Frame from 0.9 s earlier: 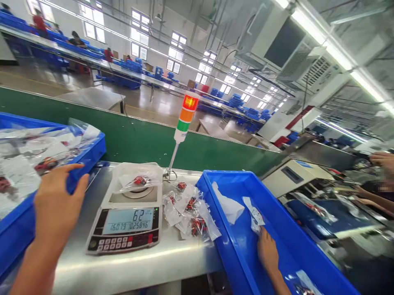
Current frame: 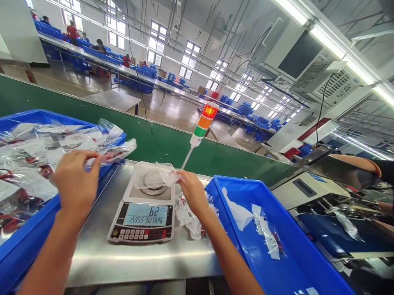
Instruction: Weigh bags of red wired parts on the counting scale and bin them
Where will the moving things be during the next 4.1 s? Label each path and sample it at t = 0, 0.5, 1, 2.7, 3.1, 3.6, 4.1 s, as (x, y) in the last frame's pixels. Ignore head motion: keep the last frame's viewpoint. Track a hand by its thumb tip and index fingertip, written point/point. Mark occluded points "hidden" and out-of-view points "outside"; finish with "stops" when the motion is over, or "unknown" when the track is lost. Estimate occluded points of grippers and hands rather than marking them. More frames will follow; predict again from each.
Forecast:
clear bag of red wired parts: (267, 233) (262, 215) (262, 225) (158, 176) (156, 173) hidden hidden
clear bag of red wired parts: hidden hidden hidden (261, 225) (261, 221) (150, 172) (149, 176)
right hand: (180, 180)/(172, 174) (261, 209)/(259, 204) (271, 246)/(266, 244) (271, 243)/(268, 245) (263, 227)/(261, 223) (163, 178)/(159, 170) (257, 205)/(254, 199)

